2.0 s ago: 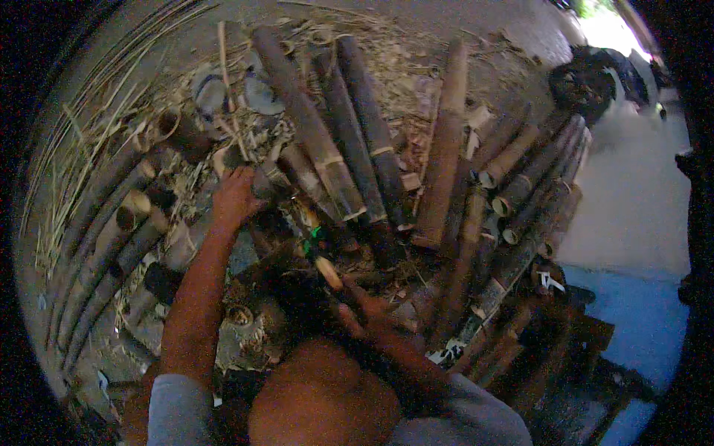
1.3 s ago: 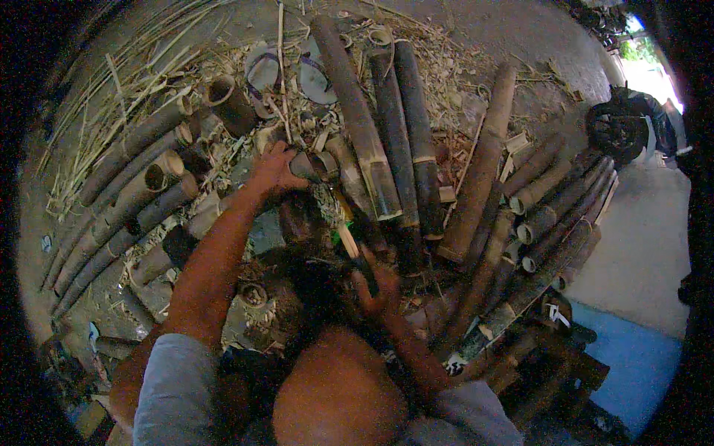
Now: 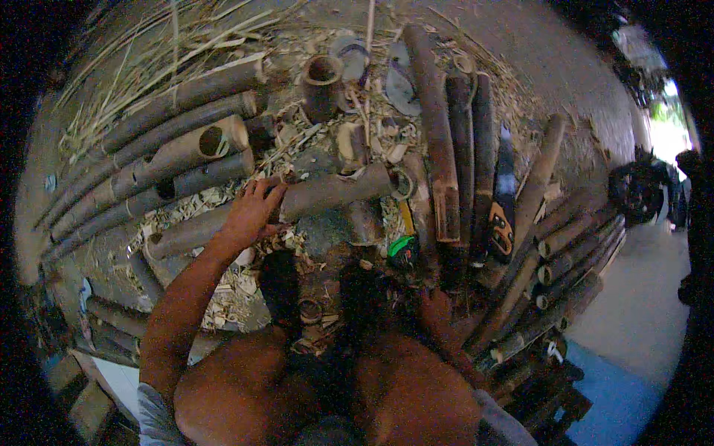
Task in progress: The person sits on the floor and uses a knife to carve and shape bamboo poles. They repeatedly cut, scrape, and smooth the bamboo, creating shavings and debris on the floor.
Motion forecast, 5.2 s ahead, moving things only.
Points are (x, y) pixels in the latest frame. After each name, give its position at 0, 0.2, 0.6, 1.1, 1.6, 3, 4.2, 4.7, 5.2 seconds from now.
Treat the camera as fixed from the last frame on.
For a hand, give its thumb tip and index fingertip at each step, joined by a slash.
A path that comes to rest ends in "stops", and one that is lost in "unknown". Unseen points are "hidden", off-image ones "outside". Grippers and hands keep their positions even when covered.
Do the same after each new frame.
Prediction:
bamboo tube with a round side hole: (273, 207) (259, 216) (262, 234) stops
long dark carving knife: (404, 288) (425, 290) (414, 224) (377, 209) (368, 212) (355, 201) (369, 196) (344, 195) (380, 197)
left hand: (275, 230)/(282, 185) (270, 233)/(270, 192) (278, 252)/(275, 211) (282, 255)/(278, 214) (282, 254)/(273, 214) (275, 256)/(271, 210) (291, 249)/(280, 210) (288, 251)/(277, 207) (280, 251)/(273, 207)
right hand: (426, 301)/(434, 286) (445, 311)/(455, 296) (424, 267)/(436, 243) (389, 237)/(403, 214) (389, 239)/(404, 213) (386, 233)/(401, 216) (386, 237)/(400, 216) (387, 234)/(401, 211) (382, 235)/(399, 218)

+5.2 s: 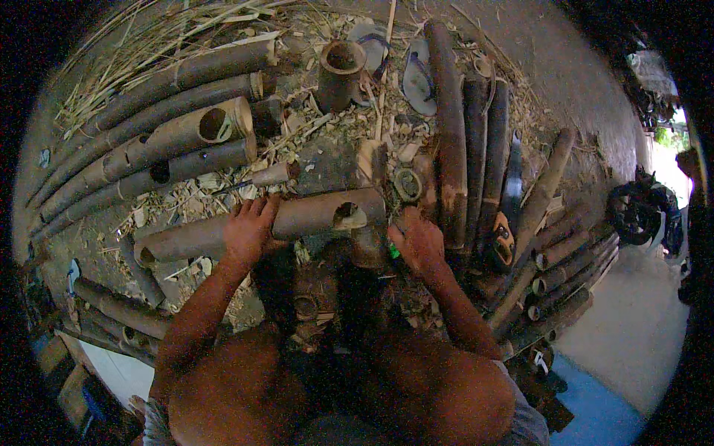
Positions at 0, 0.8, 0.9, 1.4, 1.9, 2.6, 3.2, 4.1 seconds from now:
long dark carving knife: (385, 195) (378, 192) (353, 197) (392, 200) (362, 206) (376, 193) (399, 196) (385, 201)

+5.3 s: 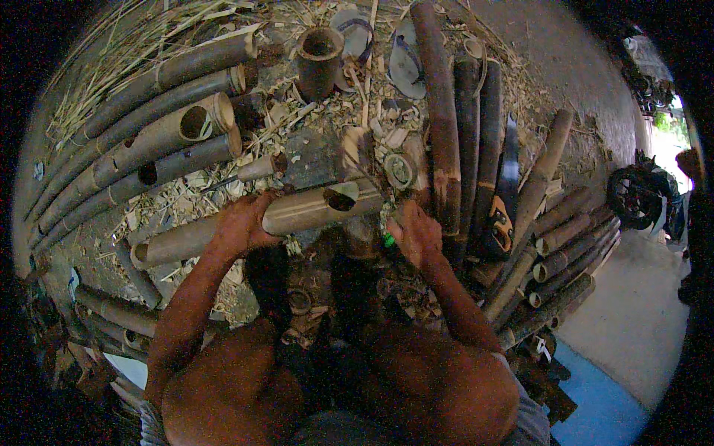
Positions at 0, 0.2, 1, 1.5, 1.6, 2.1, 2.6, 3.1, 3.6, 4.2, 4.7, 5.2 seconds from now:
long dark carving knife: (374, 184) (347, 188) (360, 184) (390, 185) (349, 184) (391, 186) (364, 180) (374, 188) (369, 182) (393, 183) (365, 181) (330, 195)

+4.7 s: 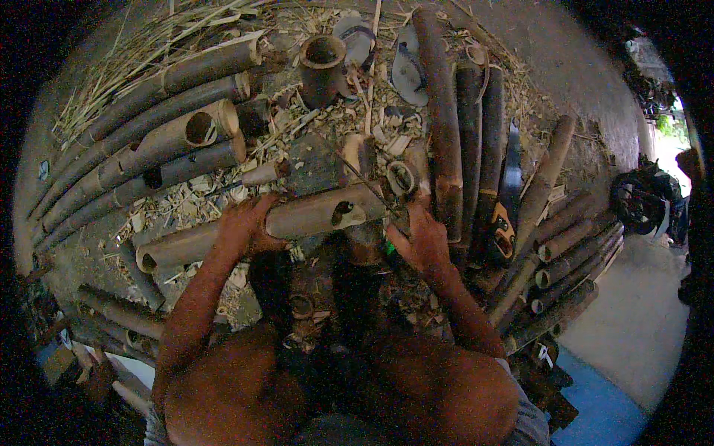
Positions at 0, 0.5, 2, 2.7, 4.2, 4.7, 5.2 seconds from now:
long dark carving knife: (368, 187) (333, 201) (388, 189) (392, 192) (343, 202) (385, 196) (366, 187)

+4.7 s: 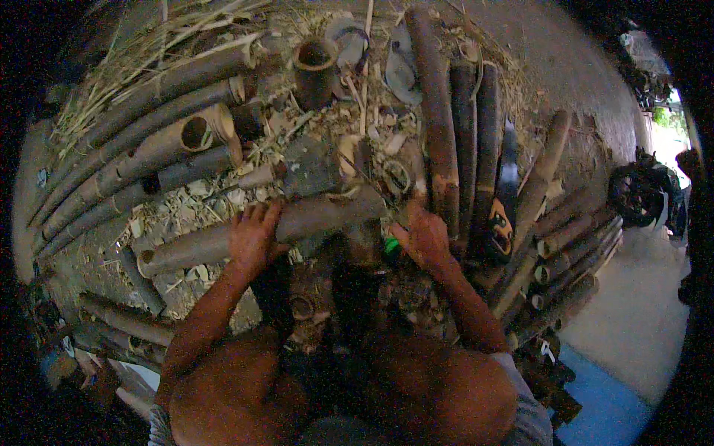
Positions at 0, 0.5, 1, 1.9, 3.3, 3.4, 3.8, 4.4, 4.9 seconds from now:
bamboo tube with a round side hole: (263, 227) (264, 226) (264, 228) (265, 227) (267, 227) (266, 227) (262, 229) (244, 213) (117, 224)
long dark carving knife: (382, 195) (363, 187) (383, 194) (345, 190) (373, 178) (393, 190) (407, 224) (415, 207) (402, 199)
left hand: (282, 245)/(276, 200) (284, 247)/(276, 201) (288, 250)/(279, 203) (289, 248)/(277, 201) (286, 244)/(278, 201) (286, 246)/(280, 201) (259, 256)/(249, 207) (249, 240)/(237, 192) (152, 252)/(127, 228)
right hand: (390, 232)/(406, 218) (393, 225)/(409, 202) (391, 231)/(407, 209) (393, 229)/(411, 211) (400, 221)/(420, 193) (399, 226)/(418, 200) (408, 247)/(424, 230) (410, 230)/(428, 210) (406, 233)/(422, 210)

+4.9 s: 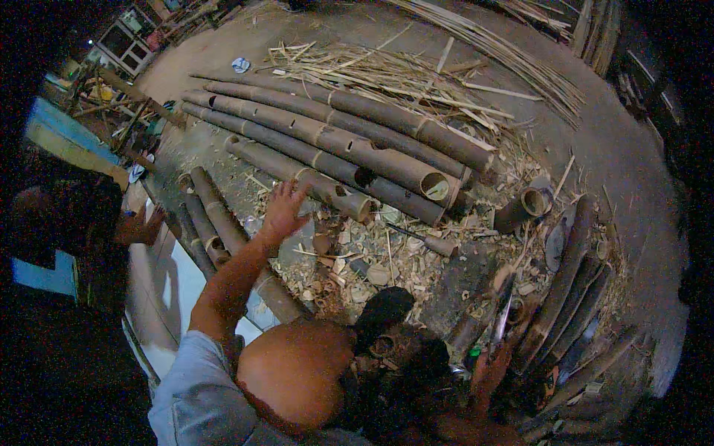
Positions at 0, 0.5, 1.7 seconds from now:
left hand: (305, 215)/(306, 183) (272, 306)/(253, 283) (253, 337)/(230, 322)
right hand: (487, 349)/(508, 340) (537, 354)/(555, 341) (584, 362)/(595, 334)

